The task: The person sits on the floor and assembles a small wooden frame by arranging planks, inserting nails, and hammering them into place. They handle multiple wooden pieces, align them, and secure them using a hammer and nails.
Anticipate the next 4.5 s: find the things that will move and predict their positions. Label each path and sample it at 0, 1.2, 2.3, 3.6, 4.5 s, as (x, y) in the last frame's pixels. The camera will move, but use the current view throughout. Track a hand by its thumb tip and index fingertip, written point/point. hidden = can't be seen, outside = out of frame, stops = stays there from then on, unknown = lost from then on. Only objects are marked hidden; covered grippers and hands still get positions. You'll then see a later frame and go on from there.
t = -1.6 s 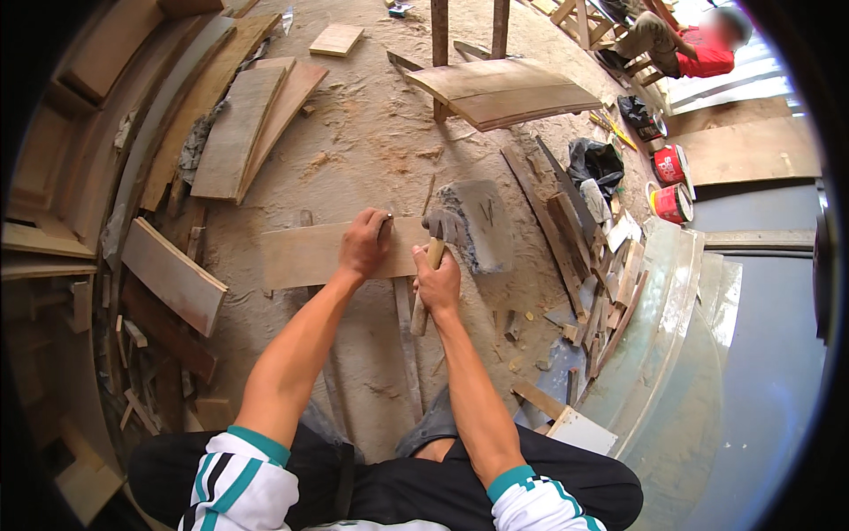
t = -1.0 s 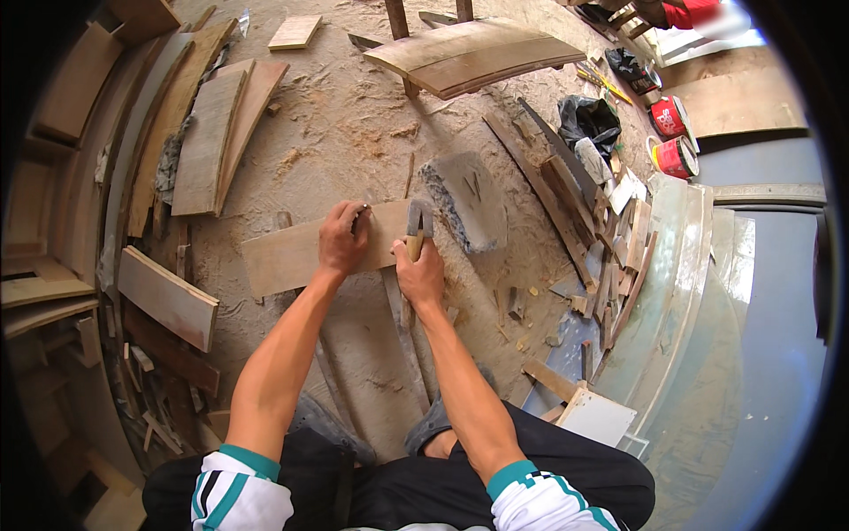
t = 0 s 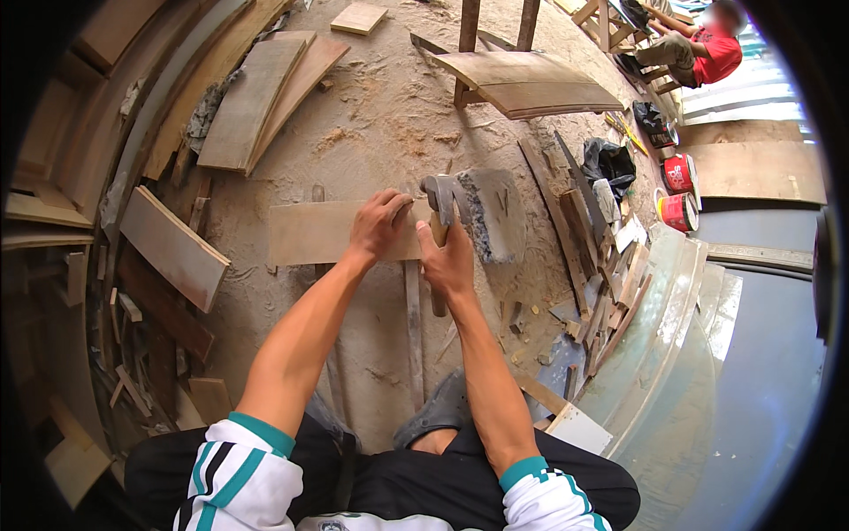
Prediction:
claw hammer with wooden handle: (439, 228) (439, 232) (482, 264) (472, 258) (470, 256)
left hand: (409, 207)/(409, 200) (408, 208)/(409, 201) (396, 210)/(380, 201) (395, 211)/(377, 208) (393, 209)/(374, 206)
right hand: (421, 226)/(430, 216) (419, 229)/(429, 228) (471, 250)/(474, 248) (455, 257)/(459, 262) (450, 255)/(463, 253)

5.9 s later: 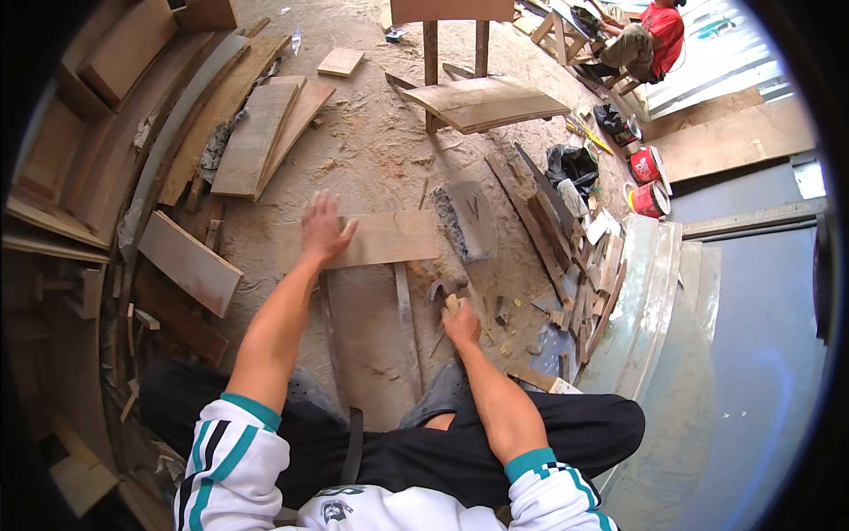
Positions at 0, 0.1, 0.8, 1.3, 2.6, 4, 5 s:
light rectangular wooden plank: (358, 240) (358, 240) (362, 238) (462, 190) (525, 148) (525, 154) (527, 147)
left hand: (358, 223)/(341, 196) (347, 223)/(325, 196) (289, 236)/(276, 240) (380, 201)/(364, 209) (448, 141)/(451, 151) (462, 158)/(445, 153) (433, 138)/(440, 144)
right hand: (441, 310)/(455, 307) (442, 310)/(457, 305) (418, 230)/(432, 229) (520, 172)/(520, 172) (569, 147)/(569, 144) (549, 151)/(543, 148) (556, 144)/(557, 144)

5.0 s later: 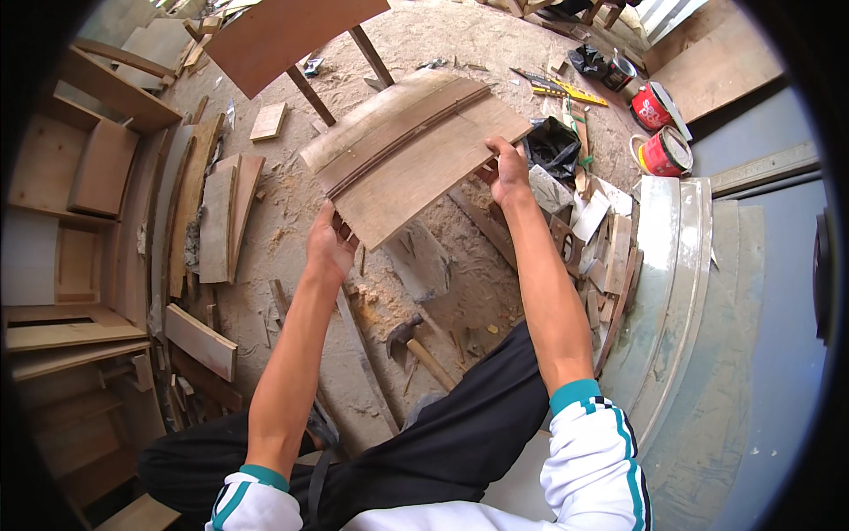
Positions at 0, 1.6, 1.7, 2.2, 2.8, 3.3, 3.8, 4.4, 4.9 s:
right hand: (488, 138)/(498, 133) (492, 140)/(499, 134) (494, 140)/(501, 133) (493, 139)/(500, 132) (493, 140)/(498, 135) (491, 141)/(497, 136) (487, 137)/(492, 133) (489, 135)/(497, 132) (511, 112)/(519, 112)

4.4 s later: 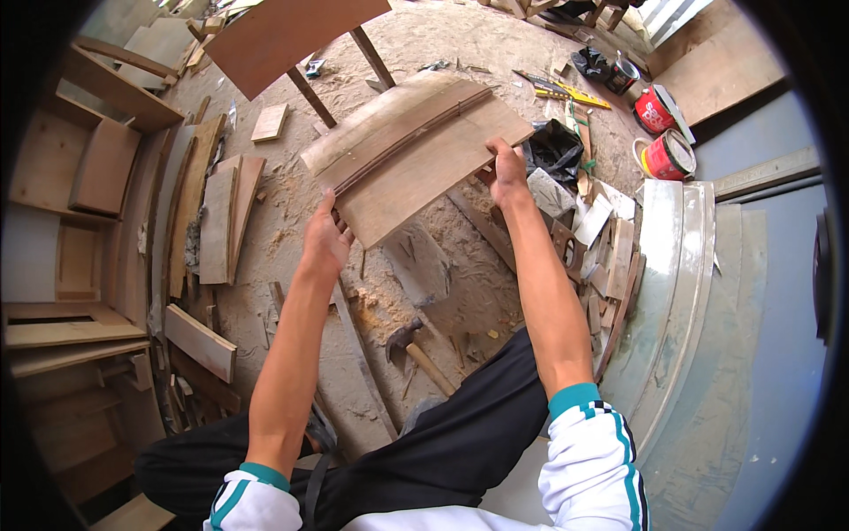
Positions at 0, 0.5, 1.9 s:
right hand: (485, 138)/(493, 136) (508, 115)/(516, 115) (491, 95)/(493, 99)

